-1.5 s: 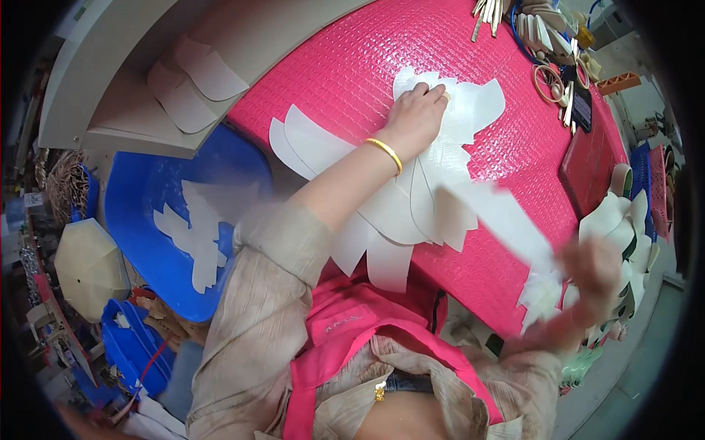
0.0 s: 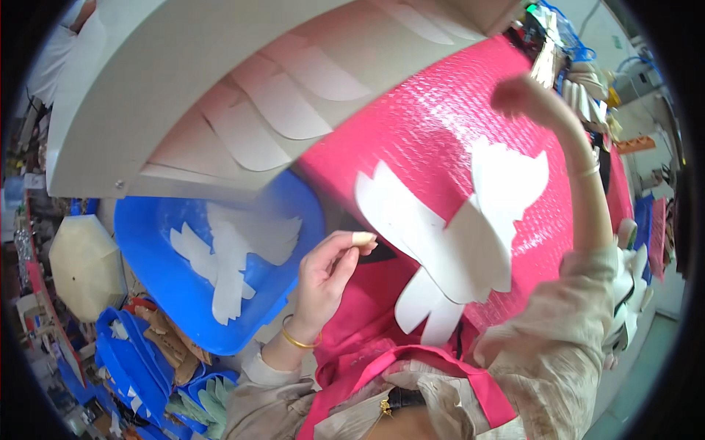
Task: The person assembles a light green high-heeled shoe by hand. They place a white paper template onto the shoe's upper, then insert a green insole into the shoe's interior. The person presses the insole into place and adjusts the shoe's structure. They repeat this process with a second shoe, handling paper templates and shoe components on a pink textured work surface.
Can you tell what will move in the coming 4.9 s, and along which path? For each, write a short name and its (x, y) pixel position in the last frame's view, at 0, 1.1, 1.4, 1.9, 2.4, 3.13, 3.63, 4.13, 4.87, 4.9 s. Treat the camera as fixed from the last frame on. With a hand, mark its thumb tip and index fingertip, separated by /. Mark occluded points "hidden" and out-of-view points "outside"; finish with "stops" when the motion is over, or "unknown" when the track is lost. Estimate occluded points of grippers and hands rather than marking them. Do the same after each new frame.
stack of white cut strips: (457, 236) (457, 236) (457, 236) (457, 236) (457, 236) (457, 236) (457, 236) (457, 236) (275, 365) (253, 373)
white rounded strip: (492, 220) (566, 378) (467, 134) (401, 69) (356, 36) stops
white rounded strip: hidden hidden hidden hidden (498, 216) (529, 286) (480, 101) hidden hidden hidden
left hand: (358, 251)/(370, 238) (534, 252)/(544, 225) (465, 129)/(468, 116) (336, 191)/(343, 172) (475, 216)/(486, 199) (473, 189)/(490, 176) (386, 252)/(399, 240) (372, 301)/(382, 294) (219, 422)/(215, 377) (191, 429)/(178, 383)
right hand: (499, 108)/(493, 100) (631, 317)/(640, 290) (484, 101)/(467, 86) (330, 12)/(333, 12) (523, 169)/(522, 152) (574, 312)/(577, 306) (454, 17)/(446, 12) outside (611, 243)/(604, 227) (613, 260)/(608, 242)

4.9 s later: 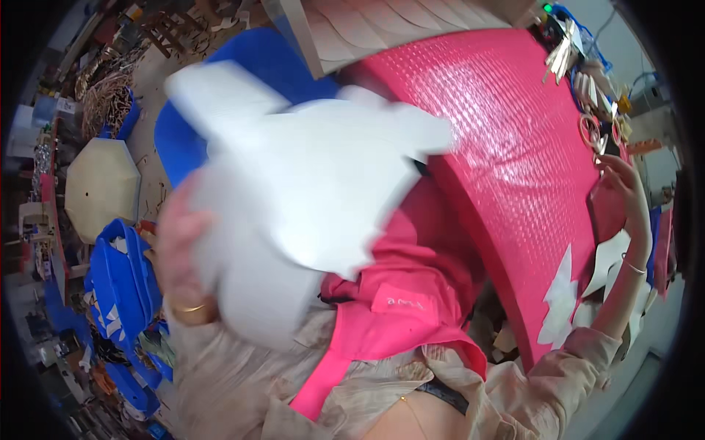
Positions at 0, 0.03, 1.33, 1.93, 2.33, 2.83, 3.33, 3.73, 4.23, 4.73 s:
white shoe upper with green lining: hidden hidden (597, 259) (605, 265) (638, 211) (640, 162) (569, 190) (559, 185) (551, 188) (543, 189)
stack of white cut strips: (303, 187) (277, 192) (289, 159) stops
left hand: (222, 211)/(246, 158) (178, 227)/(198, 165) (618, 246)/(614, 221) (631, 248)/(628, 245) (647, 199)/(645, 197) (622, 144)/(627, 137) (564, 179)/(574, 203) (565, 202)/(564, 194) (561, 198)/(560, 189) (555, 198)/(556, 193)
right hand: (609, 168)/(602, 156) (614, 181)/(606, 168) (628, 264)/(627, 275) (650, 246)/(645, 233) (638, 237)/(632, 238) (621, 203)/(601, 175) (600, 203)/(598, 180) (567, 243)/(566, 247) (572, 246)/(572, 246) (555, 247)/(548, 253)

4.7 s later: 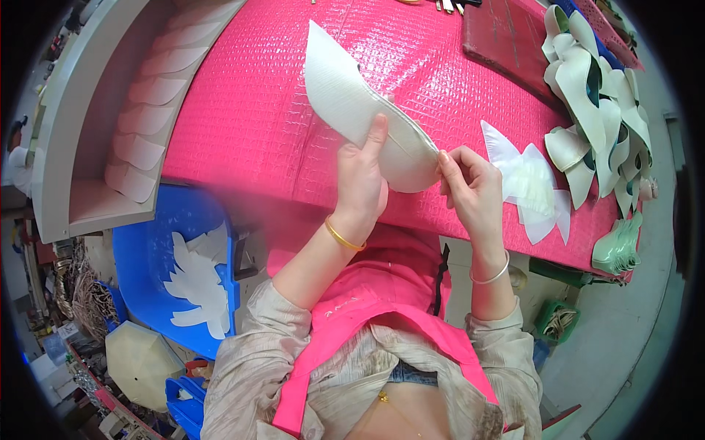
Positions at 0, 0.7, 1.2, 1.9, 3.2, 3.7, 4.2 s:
white shoe upper with green lining: (366, 115) (389, 144) (432, 161) (432, 161) (410, 174) (385, 205) (388, 203)
translucent triangular toe piece: (501, 154) (501, 154) (498, 162) (502, 173) (470, 104) (392, 159) (381, 157)
left hand: (378, 115)/(387, 101) (383, 104)/(386, 93) (385, 86)/(373, 46) (522, 134)/(521, 125) (401, 118)/(381, 83) (339, 140)/(349, 159) (351, 155)/(343, 165)
right hand: (440, 158)/(442, 170) (437, 243)/(428, 226) (503, 154)/(508, 144) (533, 189)/(529, 167) (457, 123)/(436, 119) (410, 147)/(404, 146) (405, 144)/(408, 151)

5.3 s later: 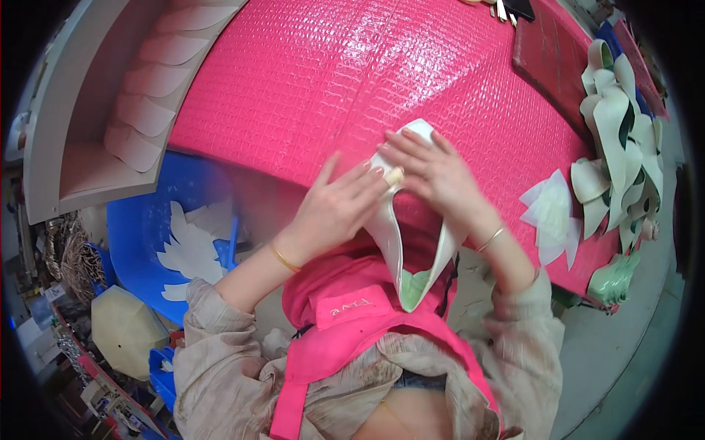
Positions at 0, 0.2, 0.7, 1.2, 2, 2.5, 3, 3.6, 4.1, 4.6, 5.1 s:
white shoe upper with green lining: (419, 220) (425, 206) (422, 82) (413, 86) (413, 86) (413, 86) (413, 86) (442, 114) (449, 45) (437, 46) (454, 52)
white rounded strip: hidden hidden hidden outside outside outside outside (585, 124) (567, 93) (532, 68) (537, 33)
translucent triangular toe piece: (414, 143) (419, 152) (407, 30) (395, 42) (395, 42) (395, 42) (395, 42) hidden hidden hidden hidden
left hand: (378, 207)/(397, 178) (397, 200)/(404, 158) (395, 19)/outside outside outside outside unknown
right hand: (411, 183)/(398, 149) (485, 142)/(475, 128) (445, 26)/(445, 16) (478, 34)/(470, 28) (480, 54)/(473, 48) (471, 38)/(463, 31) outside (608, 142)/(599, 108) (572, 116)/(580, 81) (534, 86)/(553, 45) (517, 108)/(582, 70)

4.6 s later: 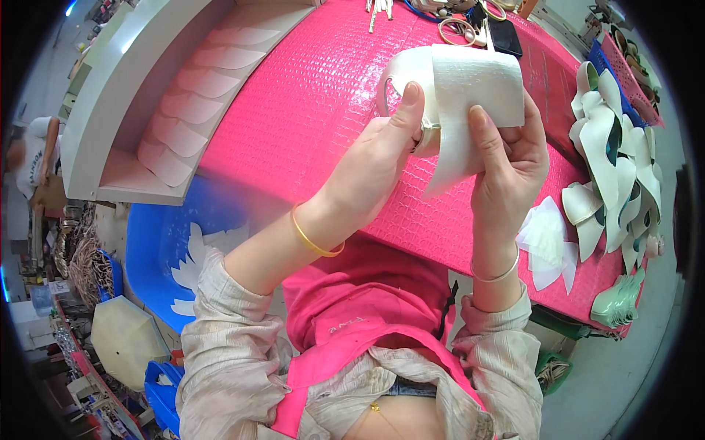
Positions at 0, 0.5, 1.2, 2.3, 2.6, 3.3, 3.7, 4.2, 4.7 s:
white shoe upper with green lining: (419, 93) (432, 97) (485, 42) (411, 137) (419, 132) (388, 115) (389, 112) (429, 106) (420, 118)
white rounded strip: (474, 99) (476, 70) (519, 33) (413, 192) (412, 188) (391, 148) (380, 137) (423, 128) (431, 147)
left hand: (410, 85)/(464, 112) (466, 19)/(476, 42) (508, 52)/(511, 46) (408, 180)/(417, 162) (423, 181)/(409, 128) (373, 125)/(388, 127) (332, 79)/(367, 96) (417, 148)/(420, 151) (432, 186)/(436, 183)
right hand: (477, 113)/(498, 76) (470, 134)/(531, 91) (467, 113)/(486, 87) (413, 148)/(421, 143) (446, 139)/(439, 136) (429, 117)/(416, 111) (398, 144)/(389, 149) (463, 135)/(440, 130) (456, 115)/(430, 129)

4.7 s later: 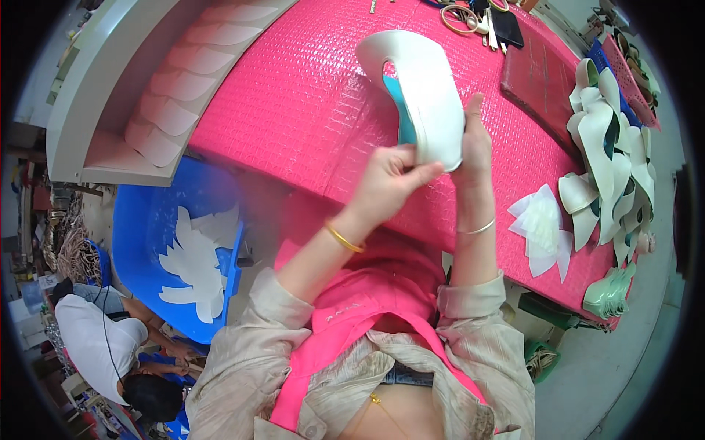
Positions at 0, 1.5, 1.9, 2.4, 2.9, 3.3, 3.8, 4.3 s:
white shoe upper with green lining: (424, 99) (459, 62) (405, 26) (474, 73) (448, 116) (445, 122) (441, 113) (418, 136)
left hand: (439, 165)/(443, 162) outside outside outside/(463, 14) (452, 191)/(461, 170) (435, 194)/(448, 176) (433, 155)/(461, 141) (408, 201)/(417, 162)
right hand: (465, 96)/(436, 109) (466, 28)/(473, 15) (555, 61)/(544, 31) (539, 29)/(511, 19) (477, 116)/(470, 124) (512, 118)/(504, 125) (483, 48)/(480, 70) (422, 72)/(441, 94)

